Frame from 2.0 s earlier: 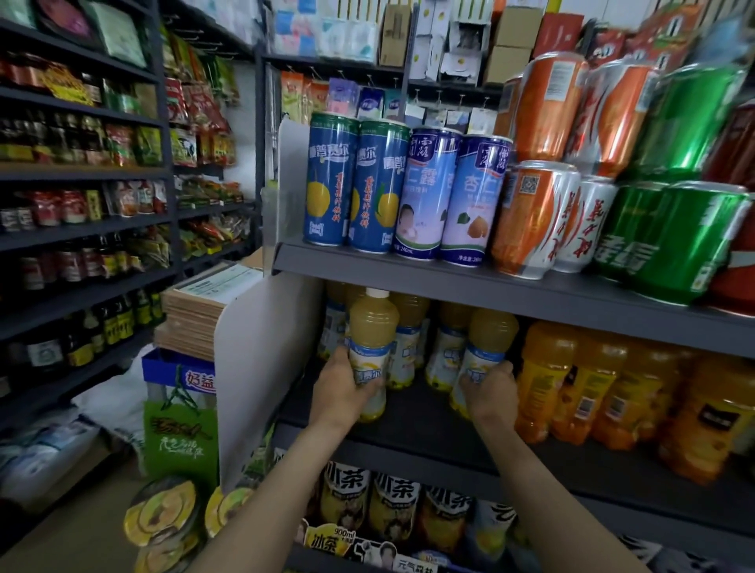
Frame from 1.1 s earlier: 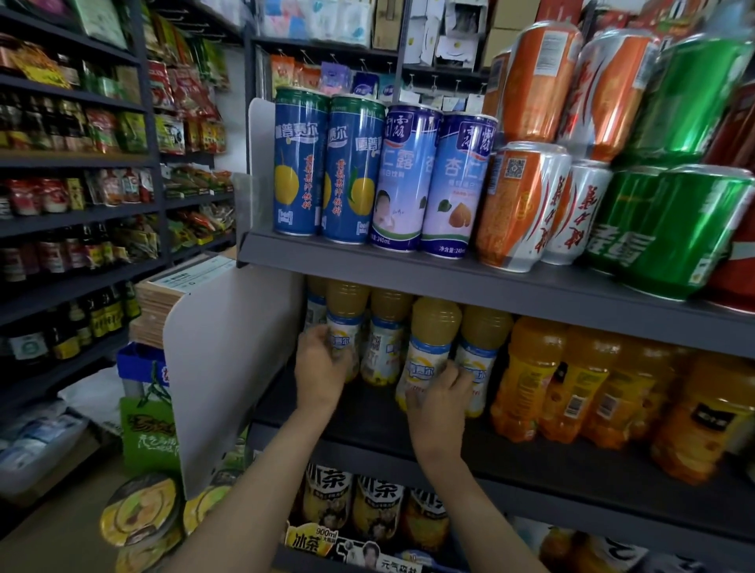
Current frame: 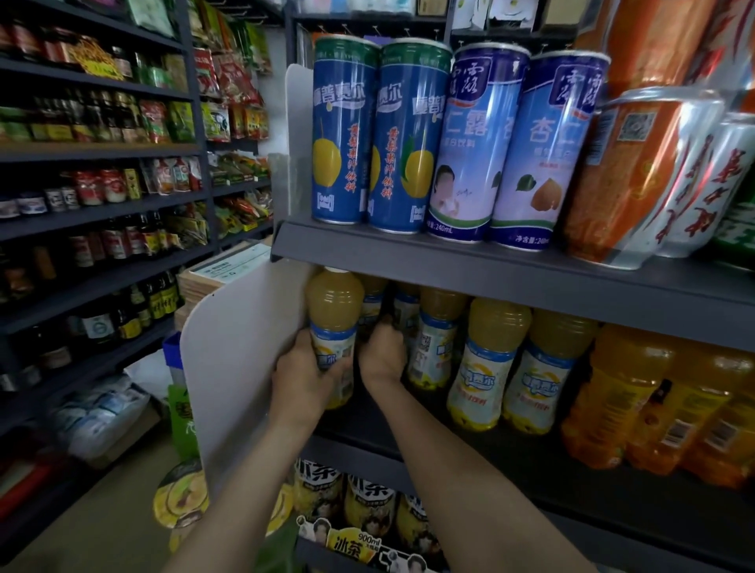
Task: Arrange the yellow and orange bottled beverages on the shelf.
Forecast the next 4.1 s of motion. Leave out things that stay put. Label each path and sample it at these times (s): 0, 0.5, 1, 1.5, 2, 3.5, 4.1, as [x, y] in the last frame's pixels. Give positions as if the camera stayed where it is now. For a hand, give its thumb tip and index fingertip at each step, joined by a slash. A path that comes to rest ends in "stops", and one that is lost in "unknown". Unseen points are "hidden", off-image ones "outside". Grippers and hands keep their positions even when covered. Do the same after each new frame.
yellow drink bottle with blue-white label: [435, 339] [435, 339] [437, 332] [436, 331] [410, 335] [329, 362] [392, 359]
yellow drink bottle with blue-white label: [334, 334] [334, 334] [350, 334] [350, 337] [346, 336] [335, 351] [335, 351]
yellow drink bottle with blue-white label: [369, 310] [373, 318] [380, 321] [380, 321] hidden hidden hidden
left hand: [347, 354]/[322, 326] [346, 356]/[320, 329] [360, 352]/[340, 323] [365, 363]/[342, 330] [365, 359]/[338, 325] [343, 382]/[329, 350] [399, 380]/[398, 339]
right hand: [367, 335]/[379, 327] [361, 346]/[384, 331] [380, 377]/[409, 345] [394, 364]/[451, 333] [387, 372]/[425, 346] [392, 340]/[434, 333] [374, 404]/[386, 362]

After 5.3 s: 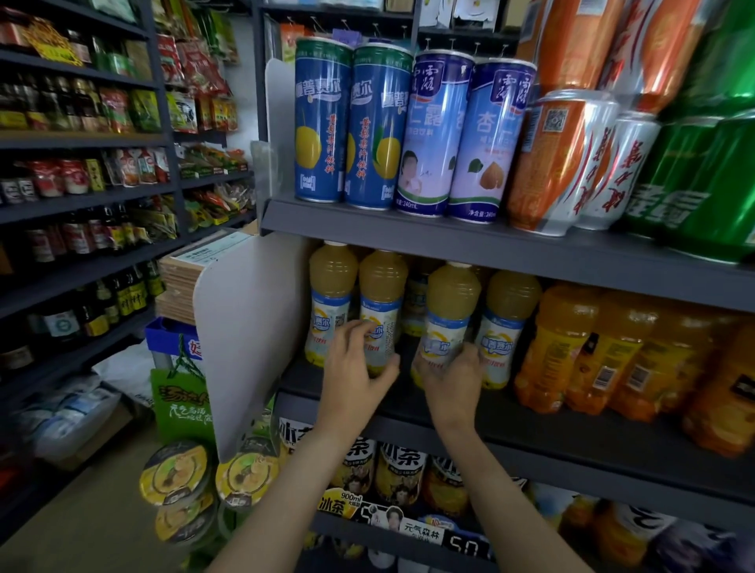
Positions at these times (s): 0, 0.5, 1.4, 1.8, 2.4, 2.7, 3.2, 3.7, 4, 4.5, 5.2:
yellow drink bottle with blue-white label: [446, 325] [354, 324] [350, 321] [352, 324] [430, 328] [428, 325] [429, 319] [437, 318] [442, 317] [463, 308] [463, 308]
yellow drink bottle with blue-white label: [504, 328] [504, 328] [504, 328] [504, 328] [504, 328] [504, 328] [504, 328] [503, 327] [499, 327] [456, 334] [404, 339]
left hand: [396, 358]/[375, 324] [371, 335]/[346, 305] [366, 337]/[343, 307] [367, 339]/[345, 307] [443, 336]/[415, 301] [385, 350]/[360, 322] [383, 353]/[354, 329] [424, 364]/[404, 330] [430, 355]/[398, 326] [482, 361]/[442, 328] [424, 352]/[405, 321]
right hand: [417, 360]/[452, 347] [417, 324]/[436, 311] [407, 318]/[433, 316] [408, 320]/[432, 319] [408, 374]/[428, 336] [410, 366]/[431, 332] [406, 363]/[438, 333] [473, 361]/[528, 327] [480, 352]/[517, 332] [445, 376]/[468, 351] [451, 334]/[486, 323]

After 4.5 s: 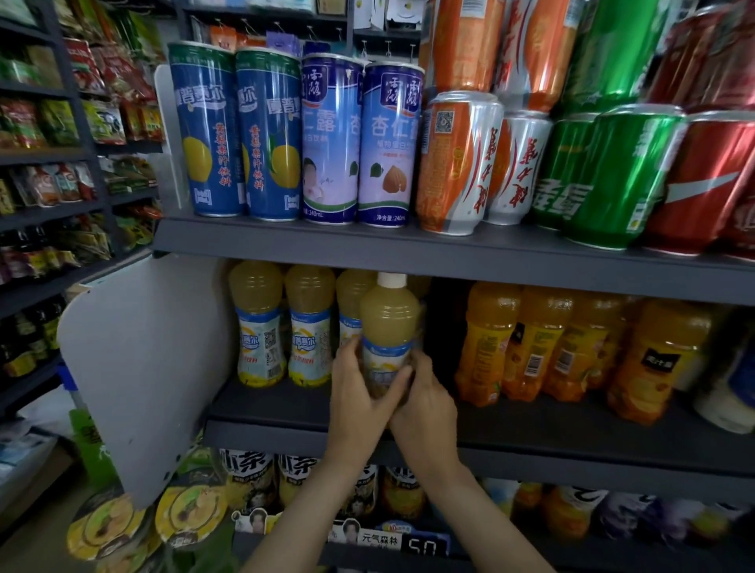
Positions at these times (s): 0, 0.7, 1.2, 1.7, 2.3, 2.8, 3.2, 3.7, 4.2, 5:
yellow drink bottle with blue-white label: [353, 310] [353, 310] [353, 310] [353, 310] [358, 328] stops
yellow drink bottle with blue-white label: [388, 339] [335, 350] [335, 349] [412, 345] [415, 335] stops
orange juice bottle: [487, 343] [487, 343] [487, 343] [487, 343] [487, 343] [487, 343] [487, 343] [487, 338] [465, 347] [472, 345]
orange juice bottle: [536, 344] [536, 344] [536, 344] [536, 344] [536, 344] [536, 344] [536, 344] [544, 342] [541, 341] [553, 338]
left hand: [409, 365]/[373, 335] [354, 361]/[335, 331] [362, 365]/[339, 334] [410, 370]/[376, 336] [366, 365]/[338, 335] [359, 369]/[341, 339] [408, 385]/[403, 352] [499, 363]/[474, 333] [479, 372]/[456, 347] [633, 394]/[603, 352]
right hand: [380, 383]/[401, 355] [393, 337]/[426, 322] [395, 348]/[434, 325] [394, 379]/[411, 349] [403, 380]/[427, 355] [404, 379]/[428, 351] [461, 387]/[478, 364] [531, 375]/[558, 351] [512, 365]/[544, 348] [628, 388]/[656, 376]

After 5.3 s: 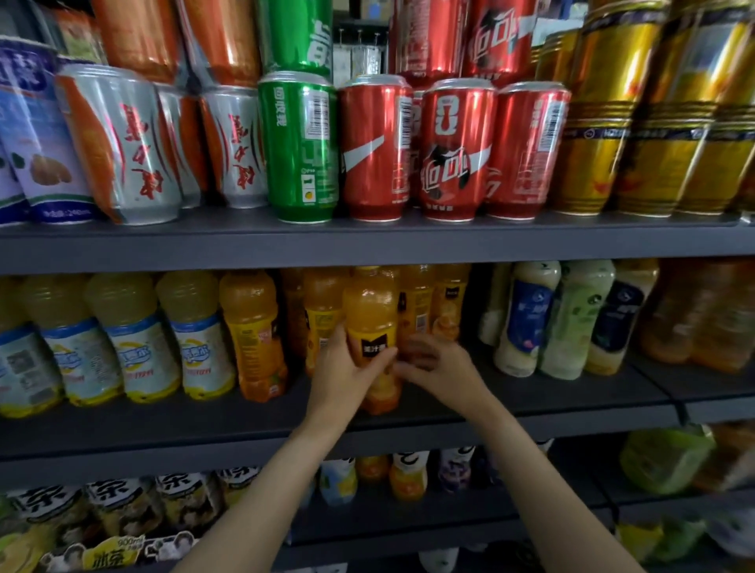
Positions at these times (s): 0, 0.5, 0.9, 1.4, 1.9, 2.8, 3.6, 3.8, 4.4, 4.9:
orange juice bottle: [414, 307] [414, 307] [414, 307] [414, 307] [414, 307] [414, 307] [433, 317] [460, 320] [467, 320] [473, 318]
orange juice bottle: [448, 304] [451, 300] [462, 309] [464, 305] [452, 304] [453, 303] [446, 297] stops
right hand: [393, 368]/[394, 342] [436, 316]/[456, 302] [429, 325]/[446, 307] [435, 326]/[479, 302] [432, 318]/[470, 296] [444, 325]/[472, 311] [414, 338]/[445, 318] [444, 346]/[473, 325] [452, 349]/[484, 327] [456, 356]/[488, 325]

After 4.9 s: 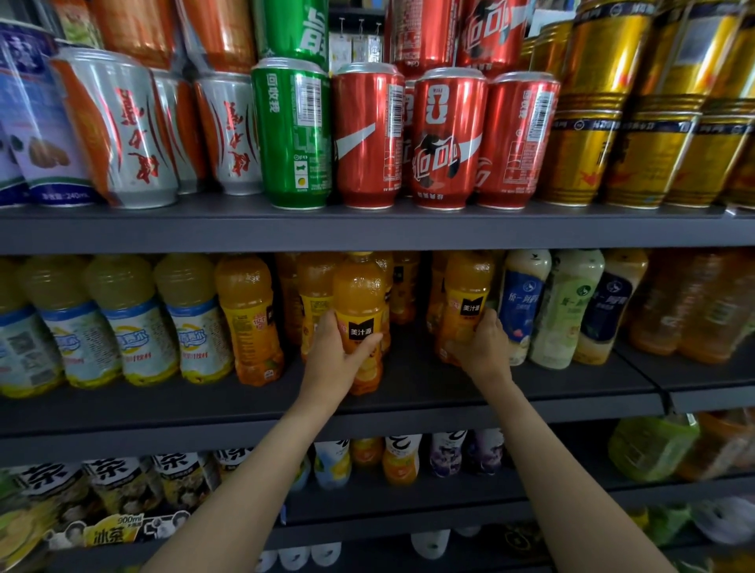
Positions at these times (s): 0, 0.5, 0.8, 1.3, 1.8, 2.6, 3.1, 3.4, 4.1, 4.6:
orange juice bottle: [385, 299] [385, 299] [385, 299] [385, 299] [385, 299] [410, 309] stops
orange juice bottle: [359, 325] [339, 330] [338, 329] [339, 330] [338, 330] [339, 330] [339, 330] [339, 331] [400, 325] [409, 327]
orange juice bottle: [403, 288] [403, 288] [403, 284] [405, 292] [405, 291] hidden hidden hidden [324, 291] [324, 291]
left hand: [380, 331]/[354, 304] [360, 337]/[337, 306] [359, 339]/[340, 307] [360, 340]/[339, 309] [359, 340]/[337, 307] [357, 337]/[337, 313] [358, 339]/[337, 312] [358, 339]/[337, 310] [415, 336]/[388, 304] [342, 331]/[307, 306]
right hand: [448, 344]/[480, 315] [392, 305]/[410, 292] [403, 296]/[408, 287] [400, 310]/[420, 292] [403, 322]/[418, 301] [388, 326]/[430, 315] [396, 343]/[434, 329] [397, 337]/[434, 326] [380, 365]/[398, 337] [390, 360]/[420, 336]

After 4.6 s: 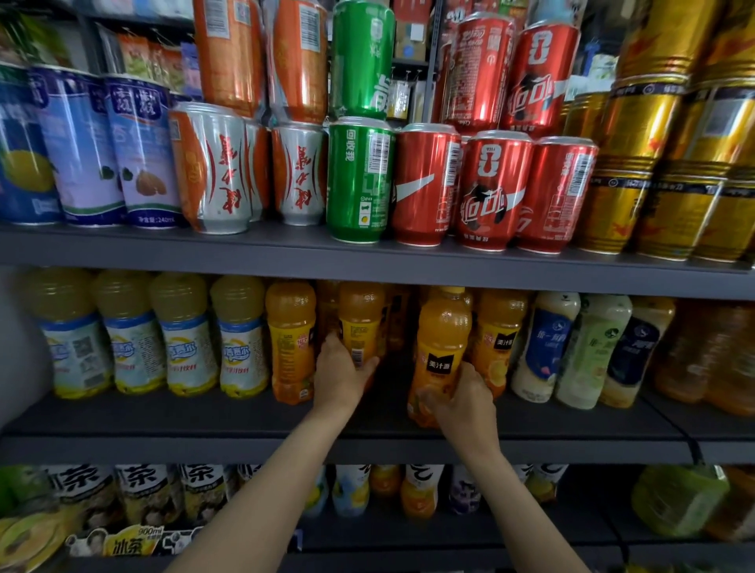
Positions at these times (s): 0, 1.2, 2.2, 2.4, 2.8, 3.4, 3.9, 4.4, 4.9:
orange juice bottle: [440, 357] [333, 361] [283, 358] [283, 359] [284, 358] [310, 363] [407, 344] stops
orange juice bottle: [398, 317] [398, 317] [386, 320] [386, 321] [387, 324] [381, 324] hidden hidden hidden
left hand: [375, 356]/[343, 330] [364, 369]/[319, 327] [312, 357]/[274, 325] [312, 357]/[276, 327] [313, 357]/[275, 324] [341, 365]/[298, 324] [433, 350]/[397, 312] [361, 374]/[351, 344] [412, 378]/[394, 345]
right hand: [421, 388]/[450, 367] [327, 408]/[333, 375] [384, 334]/[410, 319] [380, 343]/[409, 327] [380, 363]/[412, 344] [388, 362]/[398, 342] [396, 384]/[417, 351] [383, 368]/[414, 352] [430, 365]/[456, 346]

